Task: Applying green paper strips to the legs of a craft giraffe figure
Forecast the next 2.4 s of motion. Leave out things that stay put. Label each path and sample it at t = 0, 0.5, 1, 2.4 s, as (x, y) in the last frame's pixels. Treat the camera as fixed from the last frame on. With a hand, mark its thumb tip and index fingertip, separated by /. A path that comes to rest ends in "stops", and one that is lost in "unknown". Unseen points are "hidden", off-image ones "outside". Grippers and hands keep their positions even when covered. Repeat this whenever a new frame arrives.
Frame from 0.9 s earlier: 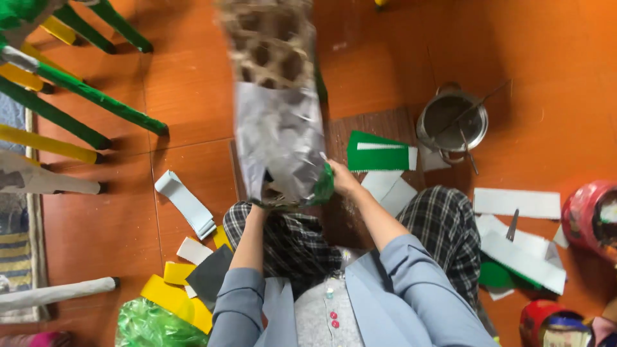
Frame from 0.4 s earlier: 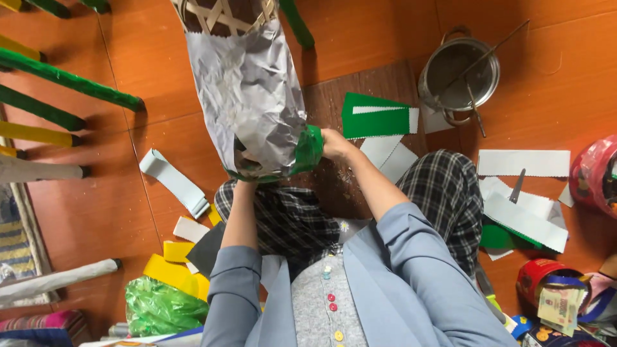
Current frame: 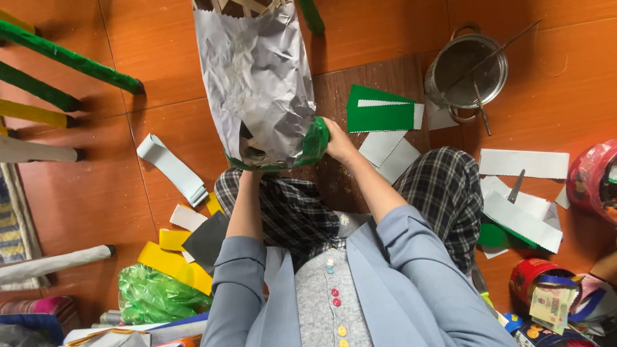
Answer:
paper-covered bamboo giraffe figure: (255, 67) (249, 65) (249, 42) (249, 42)
green paper strip with white back: (172, 169) (172, 169) (172, 169) (102, 169)
left hand: (267, 137)/(256, 124) (247, 150)/(233, 141) (179, 210)/(172, 205) (102, 196)/(100, 196)
right hand: (314, 145)/(313, 121) (335, 180)/(343, 183) stops

